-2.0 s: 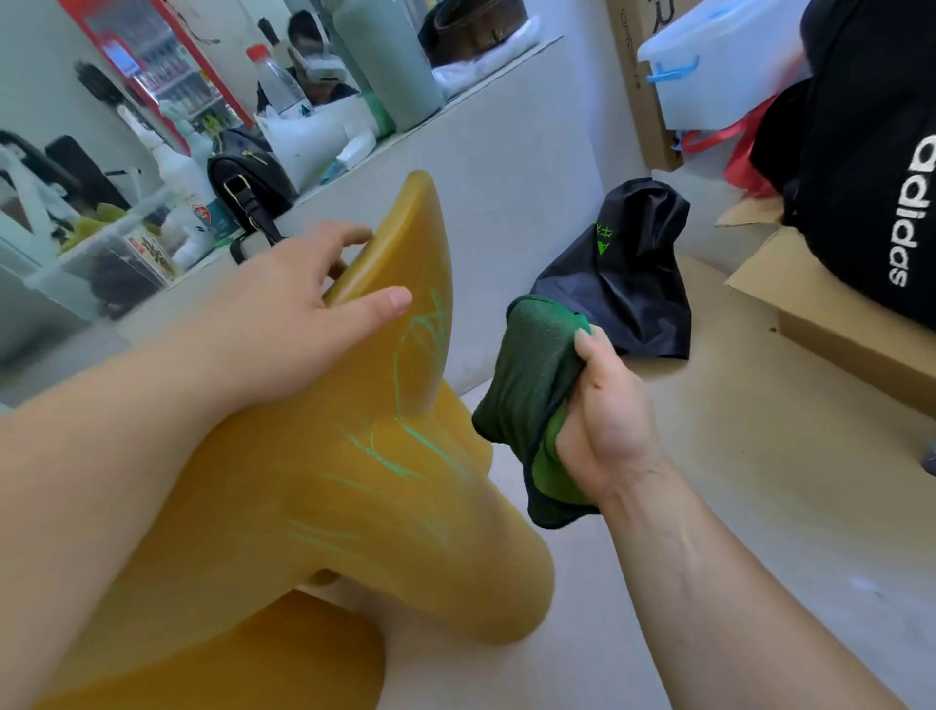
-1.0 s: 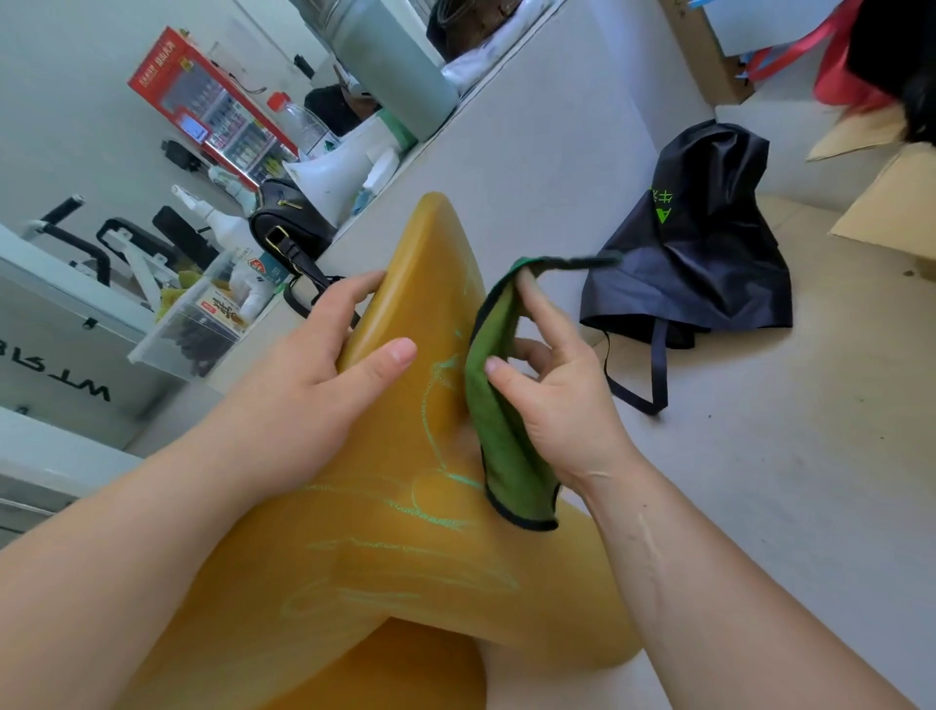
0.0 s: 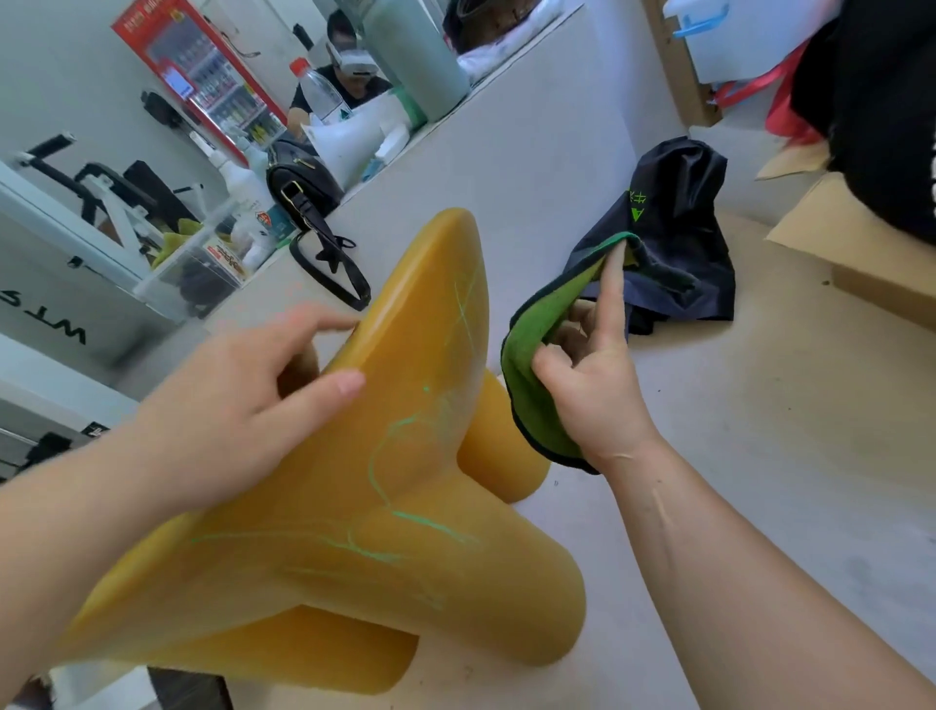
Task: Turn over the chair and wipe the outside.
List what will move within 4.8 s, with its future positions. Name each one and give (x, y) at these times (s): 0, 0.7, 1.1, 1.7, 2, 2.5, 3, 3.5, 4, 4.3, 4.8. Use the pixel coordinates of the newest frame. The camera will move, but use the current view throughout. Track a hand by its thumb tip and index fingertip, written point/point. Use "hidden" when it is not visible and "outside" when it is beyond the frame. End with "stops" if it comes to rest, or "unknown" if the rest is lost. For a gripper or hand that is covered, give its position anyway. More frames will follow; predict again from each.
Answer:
yellow plastic chair: (366, 490) (393, 457) (393, 457) (403, 452) (391, 442) (361, 504) (383, 493) (401, 475) (407, 470) (414, 474) (414, 484)
green cleaning cloth: (547, 351) (665, 382) (596, 415) (503, 345) (496, 372) (532, 456) (499, 449) (498, 395) (511, 356) (518, 338) (518, 342)
left hand: (360, 361)/(373, 314) (615, 350)/(618, 361) (628, 337)/(626, 335) (507, 226)/(488, 202) (451, 233)/(419, 254) (450, 323)/(440, 278) (451, 288)/(467, 255) (448, 287)/(471, 254) (458, 293)/(480, 258) (462, 291)/(474, 260) (457, 288)/(470, 259)
right hand: (527, 338)/(615, 234) (666, 338)/(759, 274) (605, 358)/(587, 335) (461, 326)/(481, 275) (477, 365)/(493, 321) (560, 386)/(545, 371) (486, 394)/(504, 369) (503, 346)/(498, 332) (498, 303)/(494, 294) (501, 305)/(500, 283) (499, 297)/(497, 280)

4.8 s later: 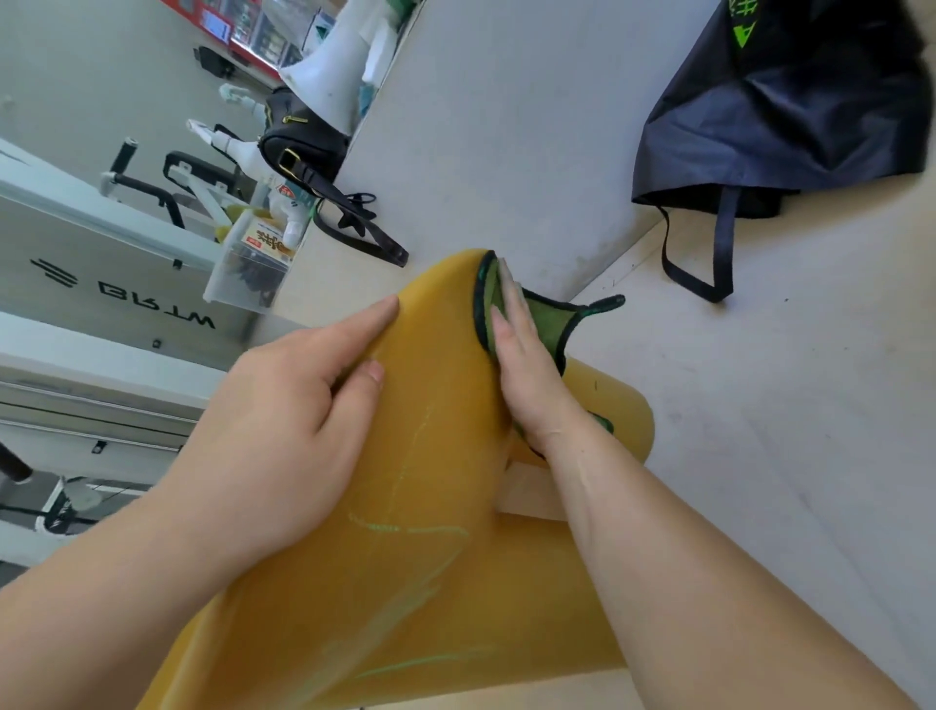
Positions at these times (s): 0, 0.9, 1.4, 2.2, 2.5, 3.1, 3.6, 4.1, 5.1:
yellow plastic chair: (424, 527) (403, 524) (389, 537) (353, 598) (347, 612) (342, 616) (343, 620) (337, 609) (351, 614)
green cleaning cloth: (529, 337) (505, 457) (478, 447) (506, 493) (406, 516) (404, 625) (460, 596) (399, 627) (497, 519)
left hand: (376, 354)/(402, 290) (375, 353)/(401, 286) (364, 348)/(398, 286) (204, 624)/(218, 546) (195, 646)/(213, 548) (204, 643)/(207, 546) (204, 645)/(199, 559) (212, 636)/(207, 553) (201, 653)/(205, 549)
right hand: (488, 292)/(496, 251) (440, 442)/(483, 369) (427, 406)/(469, 351) (446, 442)/(481, 383) (291, 516)/(346, 406) (304, 609)/(371, 520) (406, 548)/(466, 483) (337, 587)/(391, 505) (438, 452)/(480, 393)

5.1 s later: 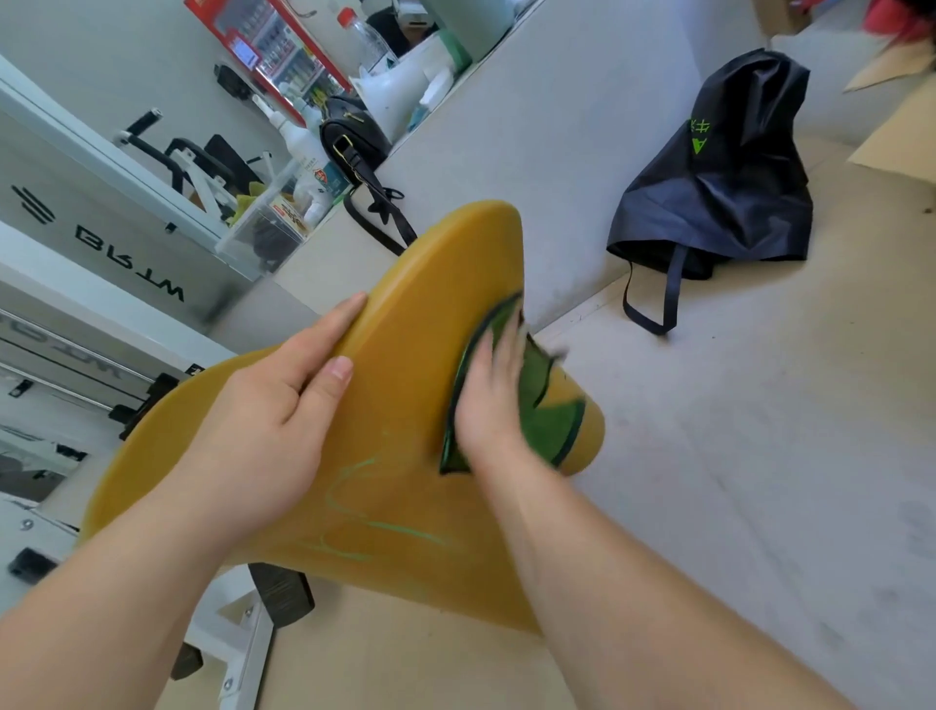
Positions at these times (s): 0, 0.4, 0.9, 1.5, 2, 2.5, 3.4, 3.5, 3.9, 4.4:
yellow plastic chair: (380, 454) (389, 455) (422, 414) (421, 421) (414, 426) (408, 433) (385, 442) (382, 439) (363, 462) (342, 459)
green cleaning cloth: (512, 395) (485, 377) (545, 459) (523, 405) (532, 434) (549, 471) (508, 320) (520, 305) (476, 419) (478, 384)
left hand: (348, 350)/(367, 280) (375, 317)/(391, 252) (454, 198)/(457, 161) (367, 316)/(387, 254) (372, 317)/(389, 258) (372, 318)/(389, 257) (372, 314)/(391, 255) (363, 310)/(387, 253) (355, 317)/(392, 257) (369, 312)/(399, 273)
right hand: (483, 324)/(513, 300) (434, 332)/(485, 272) (503, 408)/(514, 385) (474, 360)/(520, 316) (490, 395)/(518, 355) (506, 426)/(522, 393) (409, 298)/(468, 215) (439, 253)/(486, 187) (402, 378)/(465, 311) (417, 324)/(469, 259)

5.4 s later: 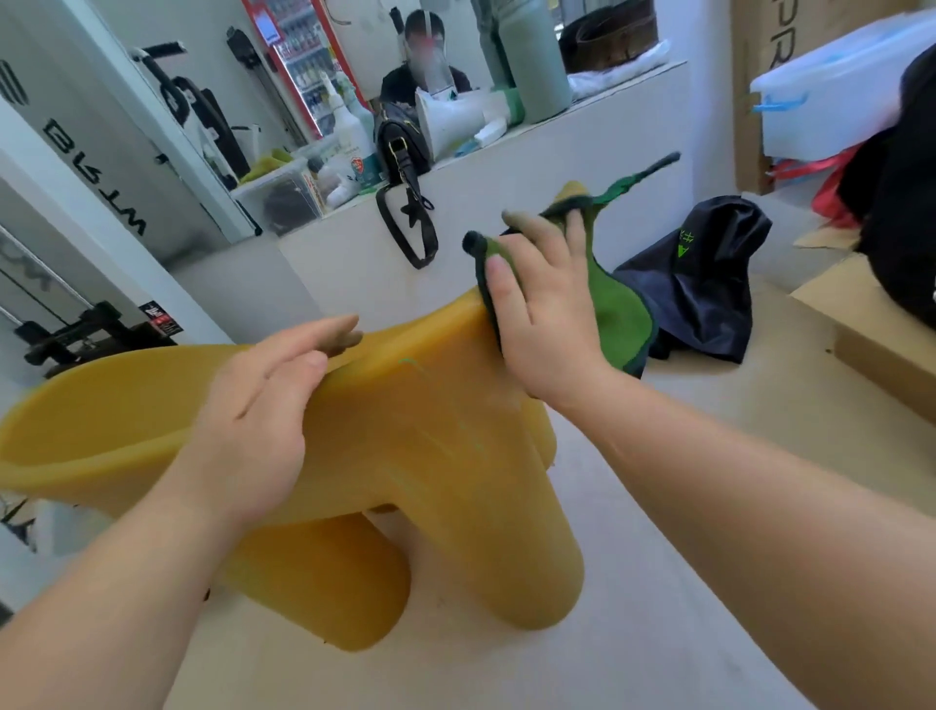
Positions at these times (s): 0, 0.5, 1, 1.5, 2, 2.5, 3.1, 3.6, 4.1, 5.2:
yellow plastic chair: (366, 439) (345, 466) (353, 473) (410, 451) (425, 435) (418, 447) (445, 453) (440, 459) (442, 451) (454, 441)
green cleaning cloth: (570, 290) (519, 343) (515, 334) (528, 482) (543, 503) (536, 429) (577, 413) (560, 379) (582, 449) (594, 499)
left hand: (306, 349)/(362, 311) (362, 428)/(365, 341) (364, 419)/(381, 335) (396, 419)/(396, 320) (403, 410)/(406, 320) (410, 355)/(418, 317) (505, 259)/(513, 253) (474, 336)/(480, 273) (475, 341)/(481, 266) (461, 366)/(492, 262)
right hand: (491, 257)/(478, 257) (480, 291)/(521, 237) (472, 265)/(542, 224) (520, 425)/(544, 405) (523, 451)/(547, 422) (489, 375)/(547, 334) (543, 365)/(562, 334) (497, 335)/(527, 284) (545, 394)/(560, 362) (580, 433)/(581, 416)

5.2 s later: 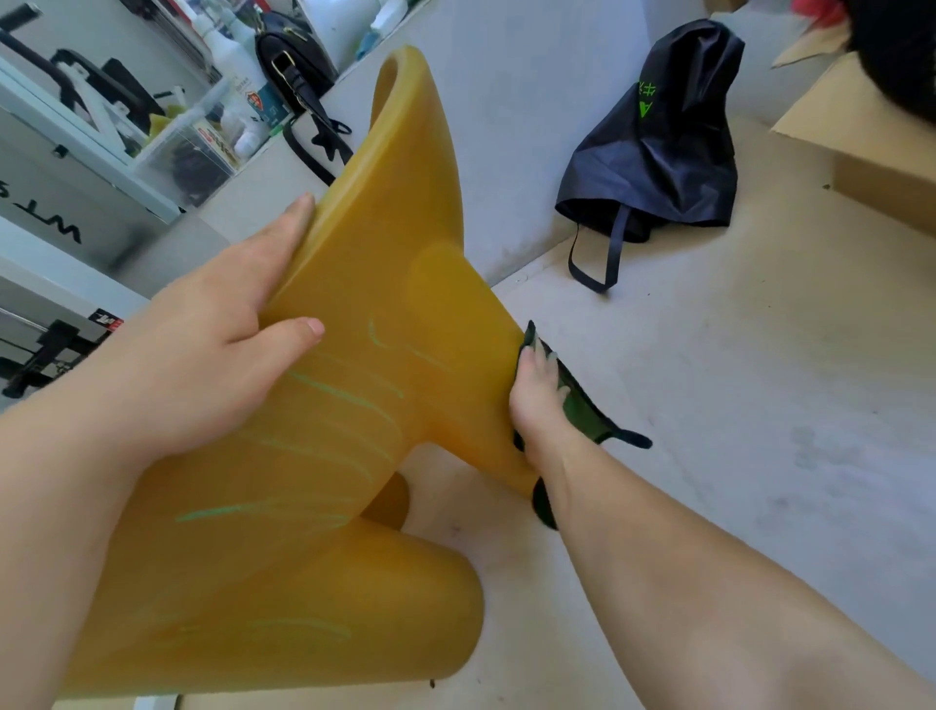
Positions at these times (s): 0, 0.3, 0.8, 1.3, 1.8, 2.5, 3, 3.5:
yellow plastic chair: (329, 403) (332, 416) (299, 423) (293, 420) (277, 440) (326, 413) (321, 421) (307, 411)
green cleaning cloth: (563, 413) (496, 395) (444, 406) (386, 395) (365, 406) (448, 342) (429, 363) (409, 385)
left hand: (320, 314)/(312, 175) (321, 319)/(320, 180) (295, 295)/(314, 192) (238, 257)/(285, 186) (225, 357)/(253, 271) (315, 219)/(340, 156) (250, 263)/(293, 216) (293, 270)/(314, 182)
right hand: (535, 348)/(539, 329) (419, 340)/(455, 292) (342, 379)/(402, 326) (268, 387)/(347, 312) (256, 426)/(341, 320) (341, 337)/(381, 268) unknown

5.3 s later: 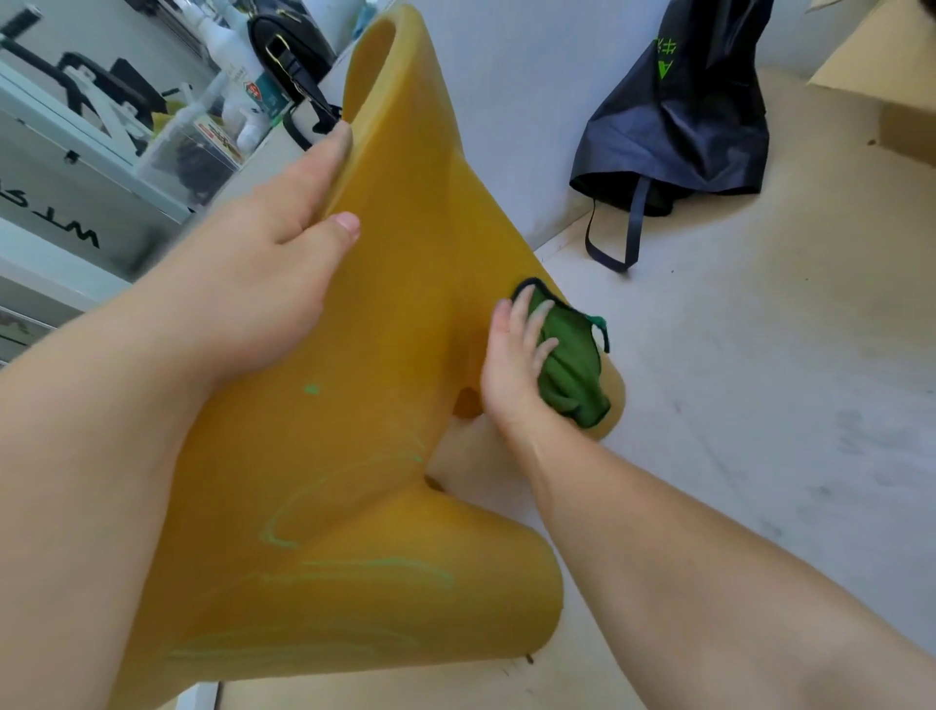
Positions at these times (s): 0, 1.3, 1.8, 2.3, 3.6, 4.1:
yellow plastic chair: (358, 395) (323, 404) (316, 409) (302, 432) (345, 429) (368, 416)
green cleaning cloth: (563, 356) hidden (349, 543) (372, 555) (473, 411) (506, 389)
left hand: (355, 191)/(356, 91) (198, 308)/(249, 264) (224, 343)/(259, 237) (200, 381)/(226, 281) (315, 256)/(309, 173) (350, 190)/(348, 127)

